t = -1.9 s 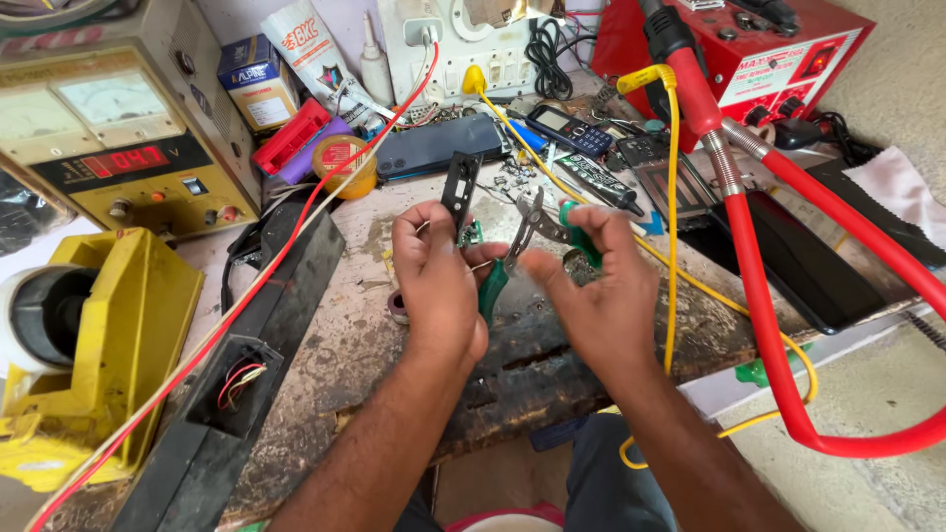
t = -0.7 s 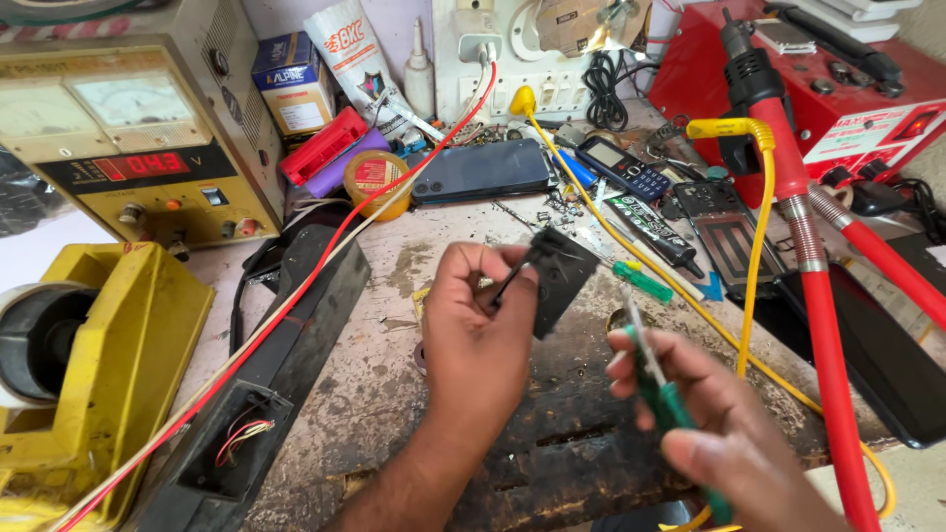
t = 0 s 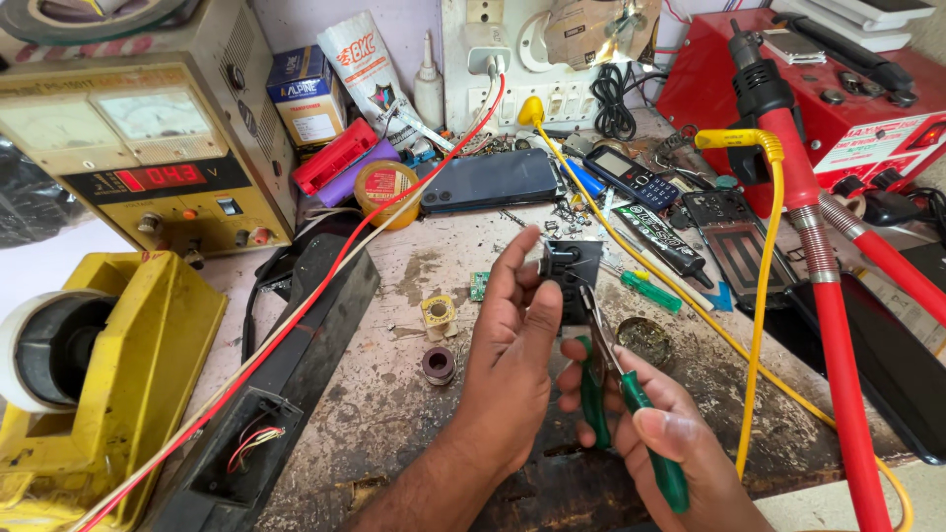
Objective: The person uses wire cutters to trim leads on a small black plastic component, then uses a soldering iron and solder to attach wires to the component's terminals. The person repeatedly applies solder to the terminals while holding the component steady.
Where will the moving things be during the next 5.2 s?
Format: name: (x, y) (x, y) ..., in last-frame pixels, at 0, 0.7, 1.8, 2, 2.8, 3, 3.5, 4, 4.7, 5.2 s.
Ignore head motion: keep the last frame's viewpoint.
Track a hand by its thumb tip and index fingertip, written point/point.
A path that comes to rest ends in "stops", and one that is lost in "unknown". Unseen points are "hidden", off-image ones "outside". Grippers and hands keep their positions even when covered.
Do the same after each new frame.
black plastic component: (571, 278) (606, 288) (597, 295) (596, 294) (587, 290) stops
green-handled wire cutters: (612, 369) (656, 355) (645, 359) (639, 354) (634, 350) stops
left hand: (548, 292)/(536, 242) (602, 336)/(583, 242) (602, 348)/(567, 273) (599, 346)/(567, 272) (596, 341)/(559, 266) (597, 342)/(561, 264) (594, 337)/(557, 261) stops
right hand: (651, 412)/(575, 351) (665, 442)/(680, 319) (655, 450)/(666, 328) (649, 444)/(663, 329) (649, 437)/(661, 326) (650, 435)/(660, 323) (650, 431)/(656, 323) (656, 430)/(654, 318) (651, 429)/(646, 327) (644, 437)/(654, 326)

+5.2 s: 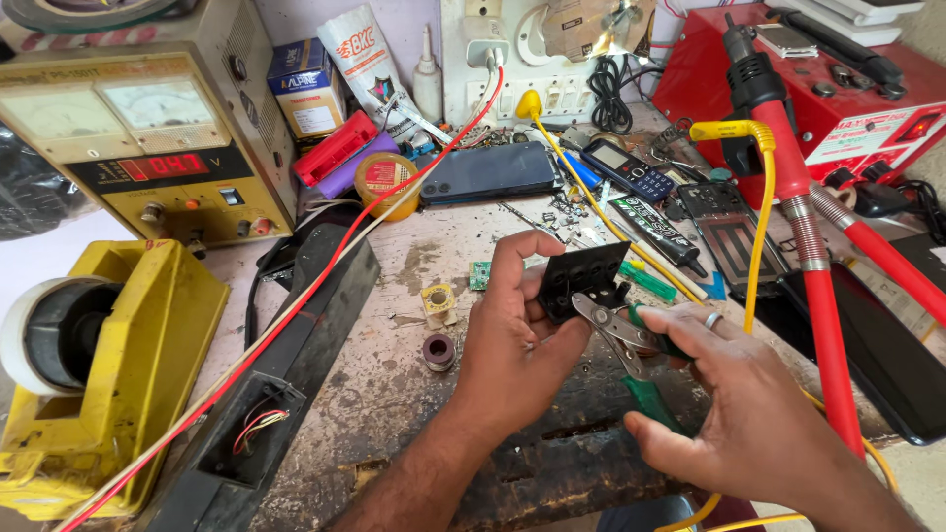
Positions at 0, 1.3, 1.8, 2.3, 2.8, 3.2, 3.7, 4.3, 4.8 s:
green-handled wire cutters: (627, 340) (625, 345) (624, 341) (623, 339) (619, 339) (617, 339) (615, 337) (647, 334) (708, 361)
left hand: (587, 323)/(560, 251) (582, 319)/(568, 259) (587, 324)/(558, 253) (584, 327)/(561, 257) (582, 324)/(560, 254) (581, 322)/(557, 256) (579, 322)/(555, 254) (588, 314)/(552, 253) (578, 305)/(547, 236)
right hand: (639, 425)/(649, 316) (630, 431)/(640, 330) (628, 431)/(646, 323) (626, 431)/(647, 321) (622, 428)/(648, 320) (617, 425)/(646, 318) (615, 424)/(649, 320) (631, 401)/(658, 311) (704, 425)/(708, 323)

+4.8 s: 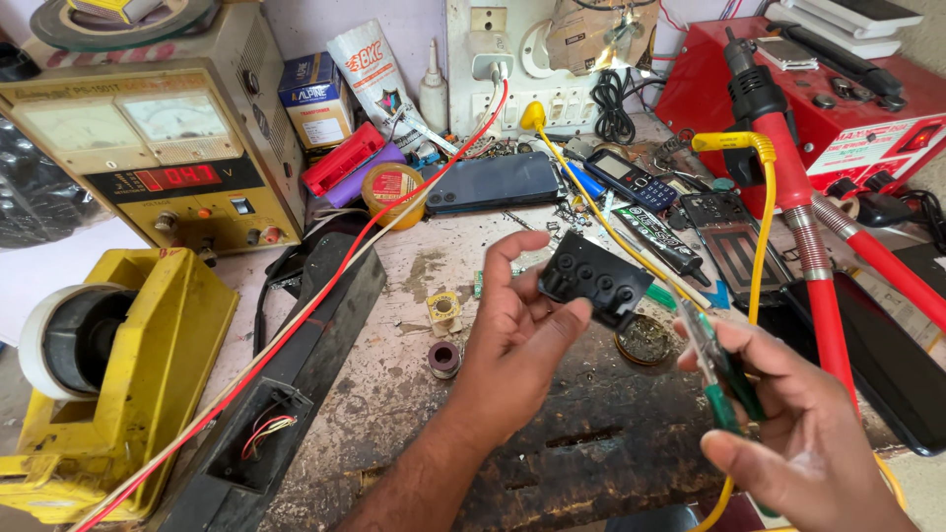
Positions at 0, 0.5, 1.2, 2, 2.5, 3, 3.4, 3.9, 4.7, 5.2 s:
black plastic component: (594, 279) (503, 331) (536, 349) (540, 354) (537, 353) (517, 357) stops
green-handled wire cutters: (712, 369) (663, 329) (616, 201) (581, 228) stops
small solder wire spool: (443, 359) (443, 359) (443, 359) (443, 359) (443, 359) (443, 359) (443, 359) (483, 356) (535, 353) (517, 319)
round flux tin: (646, 340) (646, 340) (646, 340) (646, 340) (646, 340) (646, 340) (646, 340) (633, 339) (601, 346) (600, 351)
left hand: (582, 313)/(551, 245) (491, 296)/(509, 275) (524, 328)/(536, 306) (517, 342)/(537, 313) (525, 337)/(526, 319) (433, 364)/(441, 300) (456, 373)/(433, 306) (436, 355)/(428, 333) (589, 368)/(568, 349) (565, 316)/(557, 317)
right hand: (710, 435)/(713, 331) (631, 389)/(693, 295) (595, 240)/(649, 161) (573, 216)/(610, 204) (598, 205)/(608, 196) (582, 390)/(585, 373) (533, 403)/(528, 377) (617, 365)/(642, 298) (598, 384)/(619, 305) (589, 379)/(615, 304)

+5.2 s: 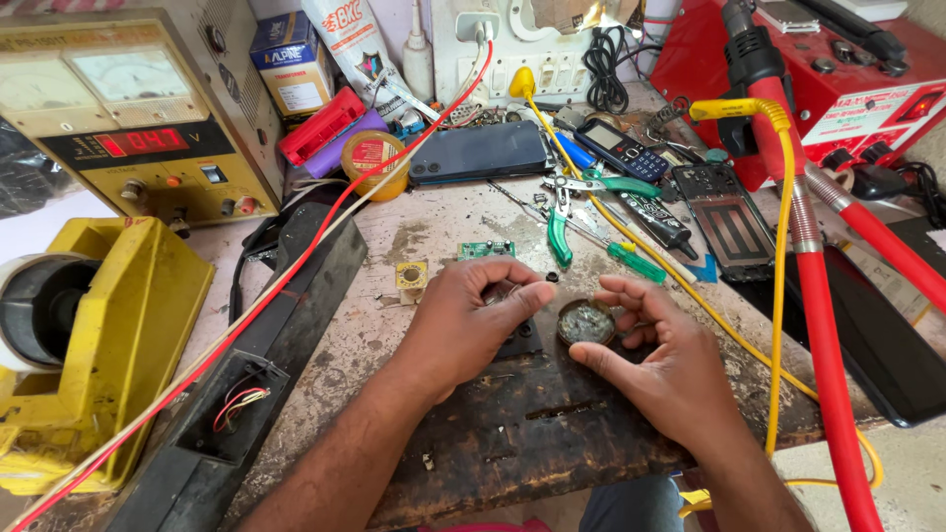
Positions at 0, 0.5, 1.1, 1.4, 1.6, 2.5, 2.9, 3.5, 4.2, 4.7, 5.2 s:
small solder wire spool: (500, 293) hidden hidden hidden hidden (408, 346) stops
yellow soldering iron: (711, 109) (711, 109) (708, 117) (717, 124) (706, 87) (515, 332) (513, 352) (521, 347) (537, 354) (547, 353) (543, 367)
left hand: (552, 291)/(545, 292) (468, 274)/(463, 257) (466, 316)/(458, 285) (456, 296)/(446, 285) (431, 275)/(421, 269) (520, 370)/(530, 348) (503, 368)/(536, 387) (503, 346)/(542, 376) (527, 357)/(553, 386) (547, 371)/(559, 393) (524, 365)/(545, 416)
right hand: (576, 354)/(604, 279) (614, 295)/(630, 255) (733, 127)/(735, 125) (758, 127)/(765, 134) (729, 63)/(744, 47) (622, 358)/(635, 328) (609, 236)/(614, 225) (605, 238)/(596, 214) (609, 241)/(589, 211) (633, 198)/(624, 180) (627, 234)/(635, 219)

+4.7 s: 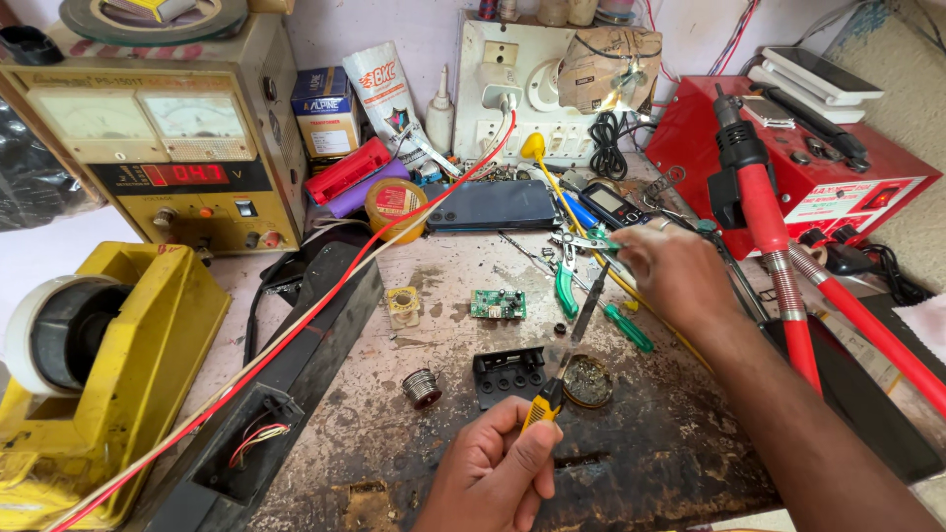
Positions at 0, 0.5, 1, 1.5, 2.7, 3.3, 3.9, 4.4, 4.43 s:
yellow soldering iron: (545, 402) (540, 416) (546, 424) (545, 411) (538, 423) (540, 423) (545, 422) (550, 430) (551, 429)
thin metal blade: (609, 260) (609, 269) (621, 256) (615, 274) (634, 272) (655, 271) (640, 280) (652, 282) (657, 278)
left hand: (544, 420)/(554, 444) (521, 413)/(539, 468) (526, 420)/(536, 477) (541, 419)/(533, 466) (548, 430)/(534, 467) (546, 429)/(529, 466) (537, 418)/(546, 458) (549, 441)/(536, 460) (549, 440)/(536, 459)
right hand: (625, 257)/(617, 239) (629, 293)/(638, 279) (642, 267)/(648, 258) (636, 279)/(638, 273) (645, 278)/(645, 275) (640, 289)/(648, 279) (641, 297)/(648, 285) stops

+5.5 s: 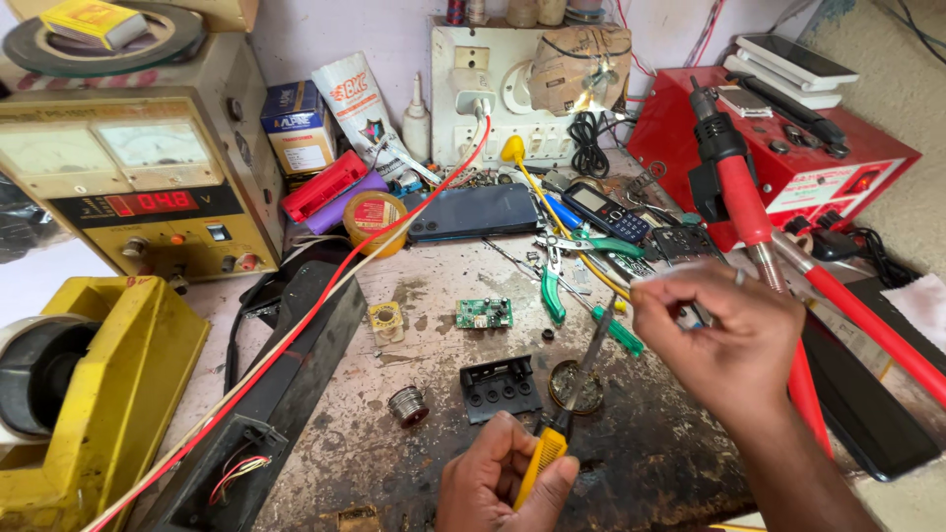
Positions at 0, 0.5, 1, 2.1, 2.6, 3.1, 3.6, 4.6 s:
thin metal blade: (650, 275) (655, 277) (625, 296) (633, 296) (649, 277) (627, 290) (647, 281) (640, 280)
left hand: (566, 455)/(532, 459) (572, 462)/(532, 459) (550, 450)/(527, 454) (550, 462)/(519, 467) (555, 465)/(513, 453) stops
right hand: (640, 288)/(642, 286) (644, 297)/(650, 289) (641, 302)/(648, 295) (631, 312)/(638, 302) (636, 293)/(643, 282) (628, 301)/(632, 296) (639, 293)/(645, 290) (631, 295)/(637, 289)

